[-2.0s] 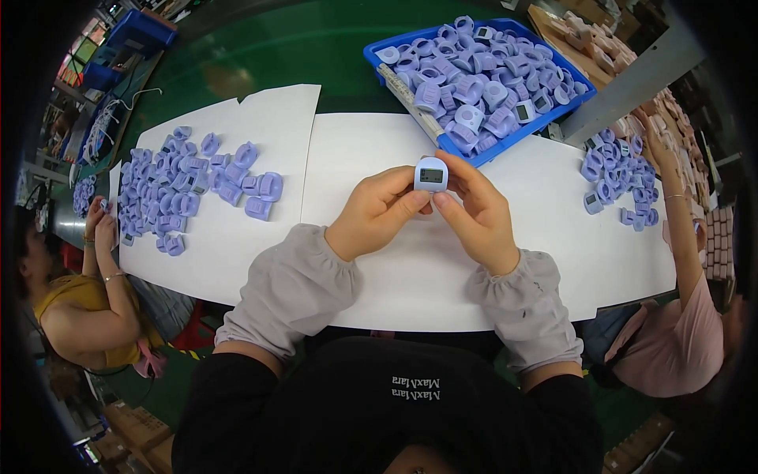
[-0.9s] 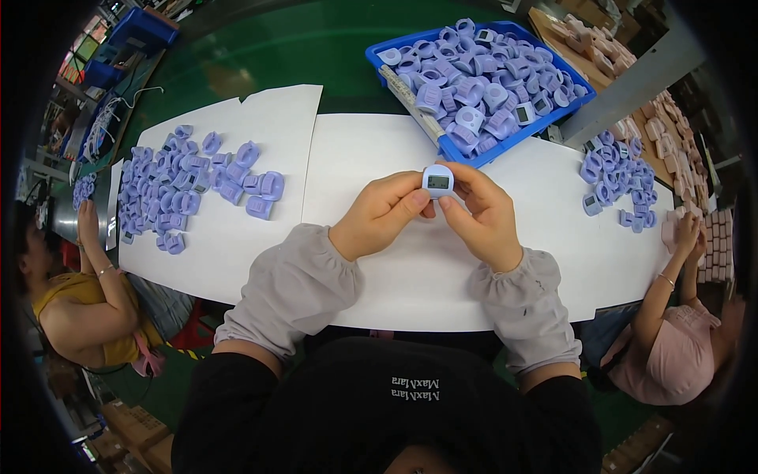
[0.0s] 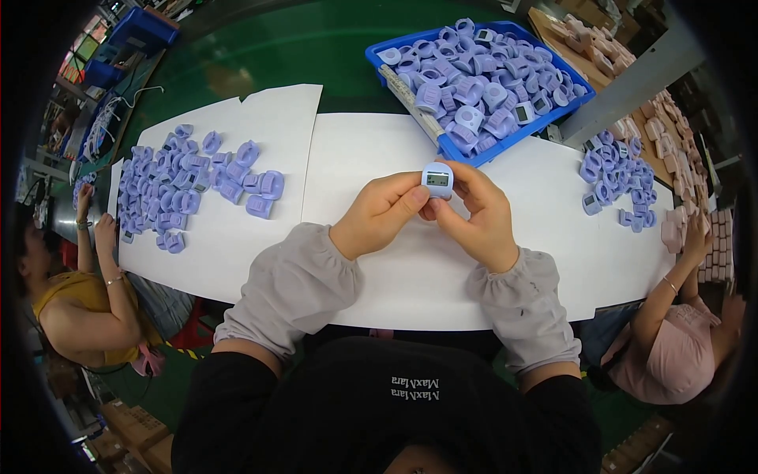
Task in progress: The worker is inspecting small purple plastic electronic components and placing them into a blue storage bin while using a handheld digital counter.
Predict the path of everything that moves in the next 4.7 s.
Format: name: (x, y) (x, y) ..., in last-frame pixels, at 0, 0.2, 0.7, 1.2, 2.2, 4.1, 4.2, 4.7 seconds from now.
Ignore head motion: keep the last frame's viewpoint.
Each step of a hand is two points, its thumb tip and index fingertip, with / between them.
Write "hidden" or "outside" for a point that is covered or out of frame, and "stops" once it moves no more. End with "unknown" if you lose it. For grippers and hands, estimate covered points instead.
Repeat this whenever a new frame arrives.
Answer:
purple digital finger counter: (437, 180) (437, 180) (441, 181) (558, 179) hidden hidden hidden hidden
purple digital finger counter: (248, 153) (248, 153) (248, 153) (246, 153) (442, 179) (444, 185) stops
left hand: (423, 189)/(441, 193) (422, 191)/(441, 191) (425, 193)/(442, 192) (250, 152)/(237, 133) (427, 190)/(449, 177) (432, 200)/(448, 183) stops
right hand: (435, 205)/(437, 162) (441, 204)/(438, 164) (445, 200)/(441, 169) (556, 189)/(559, 169) (441, 203)/(444, 150) (448, 208)/(445, 162) stops

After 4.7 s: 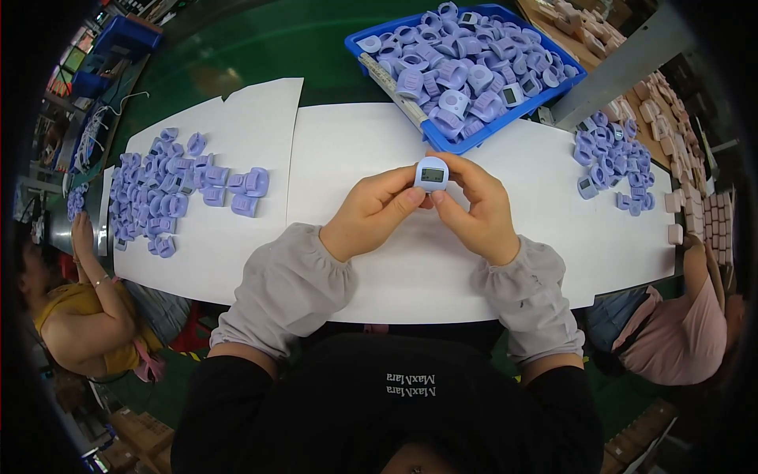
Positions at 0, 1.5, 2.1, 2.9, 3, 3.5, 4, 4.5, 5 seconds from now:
purple digital finger counter: (431, 174) (609, 165) hidden hidden hidden hidden (597, 124) (444, 173) (450, 176)
purple digital finger counter: (257, 181) (251, 182) (408, 168) (406, 176) (411, 182) (417, 181) (418, 182) (413, 156) (416, 155)
left hand: (419, 191)/(435, 172) (259, 181)/(243, 171) (390, 164)/(399, 154) (401, 194)/(400, 190) (407, 198)/(407, 195) (415, 193)/(419, 198) (419, 197)/(421, 199) (425, 193)/(425, 158) (423, 193)/(426, 157)
right hand: (436, 196)/(432, 154) (596, 167)/(606, 151) (401, 188)/(406, 155) (622, 175)/(624, 151) (619, 178)/(617, 154) (605, 163)/(610, 149) (591, 132)/(598, 118) (451, 182)/(442, 149) (453, 199)/(452, 152)

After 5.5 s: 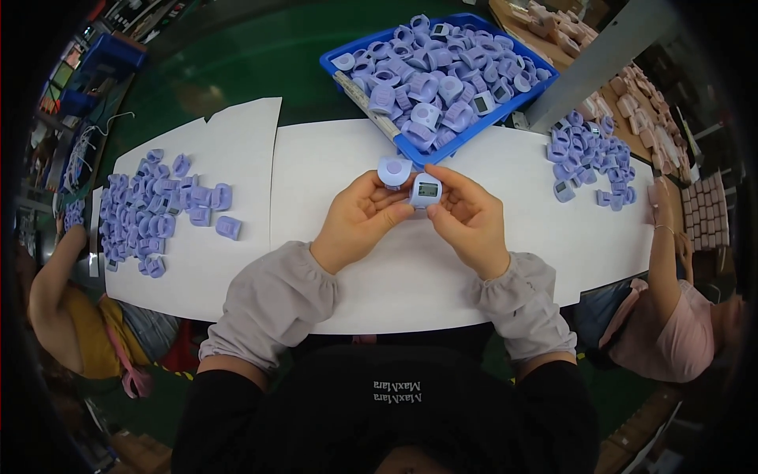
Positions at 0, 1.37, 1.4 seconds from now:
purple digital finger counter: (426, 191) (409, 189) (409, 189)

